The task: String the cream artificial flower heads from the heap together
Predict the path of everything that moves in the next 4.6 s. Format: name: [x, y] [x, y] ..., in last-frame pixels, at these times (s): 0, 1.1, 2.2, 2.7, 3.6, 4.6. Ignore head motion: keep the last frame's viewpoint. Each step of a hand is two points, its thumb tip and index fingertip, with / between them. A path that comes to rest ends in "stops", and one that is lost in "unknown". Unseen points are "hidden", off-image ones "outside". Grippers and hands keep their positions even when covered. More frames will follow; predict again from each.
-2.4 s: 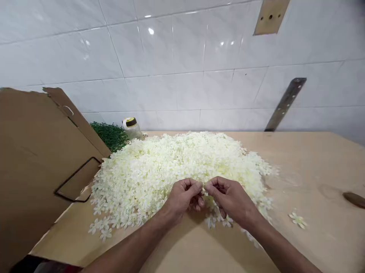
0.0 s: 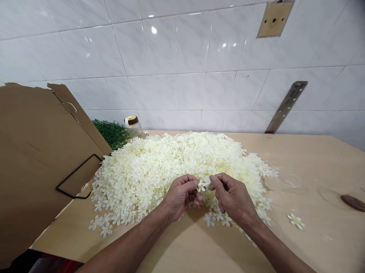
left hand: [201, 182]/[199, 184] [206, 183]/[203, 191] [200, 179]/[199, 180] [202, 180]/[201, 179] [204, 182]/[203, 188] [204, 182]/[203, 190]
right hand: [211, 177]/[211, 188] [205, 182]/[206, 189] unknown

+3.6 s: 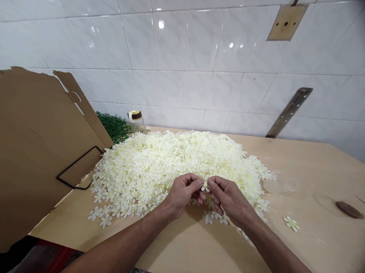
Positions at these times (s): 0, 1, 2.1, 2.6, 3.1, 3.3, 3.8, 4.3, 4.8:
right hand: [208, 180]/[209, 193] [206, 182]/[208, 195] [205, 182]/[211, 198] [208, 185]/[204, 183] [208, 185]/[204, 185] [208, 184]/[205, 184] [210, 182]/[209, 188] [215, 176]/[216, 186] [221, 173]/[219, 183]

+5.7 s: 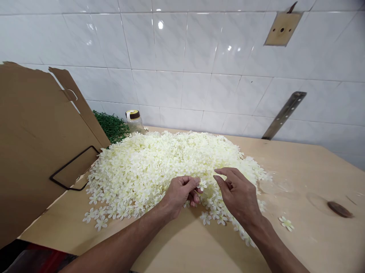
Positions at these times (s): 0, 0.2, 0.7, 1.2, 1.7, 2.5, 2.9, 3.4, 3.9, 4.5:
right hand: [219, 176]/[215, 174] [218, 177]/[214, 175] [206, 185]/[202, 182] [207, 185]/[205, 188] [206, 182]/[206, 179] [209, 180]/[209, 192] [208, 179]/[208, 190] [204, 185]/[205, 193] [207, 182]/[208, 193] [203, 185]/[203, 190]

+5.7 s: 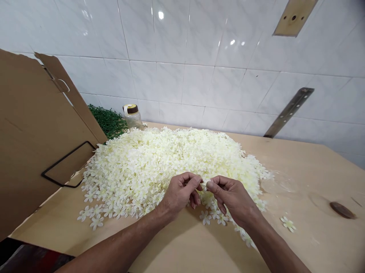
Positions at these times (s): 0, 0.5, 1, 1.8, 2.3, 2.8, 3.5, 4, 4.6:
right hand: [207, 182]/[208, 192] [208, 180]/[210, 194] [207, 182]/[211, 194] [205, 182]/[206, 189] [208, 181]/[209, 191] [206, 182]/[207, 189] [208, 181]/[214, 196] [210, 178]/[212, 192] [212, 176]/[211, 185]

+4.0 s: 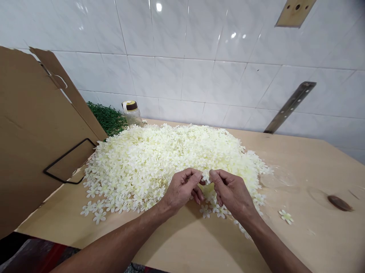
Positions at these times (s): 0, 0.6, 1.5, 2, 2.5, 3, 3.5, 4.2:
right hand: [210, 173]/[212, 187] [212, 171]/[211, 180] [216, 170]/[219, 182] [221, 168]/[218, 173] [218, 169]/[214, 169] [204, 178]/[203, 183] [211, 174]/[212, 188] [206, 179]/[211, 190]

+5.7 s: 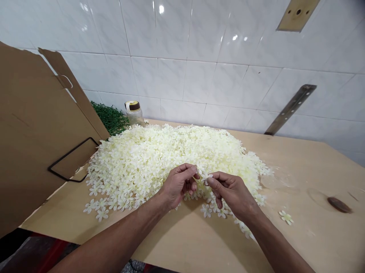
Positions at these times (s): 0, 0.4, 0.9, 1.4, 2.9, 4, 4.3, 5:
left hand: [199, 167]/[196, 174] [199, 169]/[196, 175] [198, 170]/[195, 175] [201, 170]/[197, 176] [207, 175]/[203, 180] [205, 172]/[201, 182] [201, 168]/[198, 176] [205, 172]/[202, 178]
right hand: [208, 179]/[207, 187] [213, 177]/[214, 185] [218, 173]/[216, 184] [218, 172]/[216, 185] [209, 177]/[208, 182] [209, 180]/[212, 191] [215, 176]/[214, 186] [222, 167]/[220, 165]

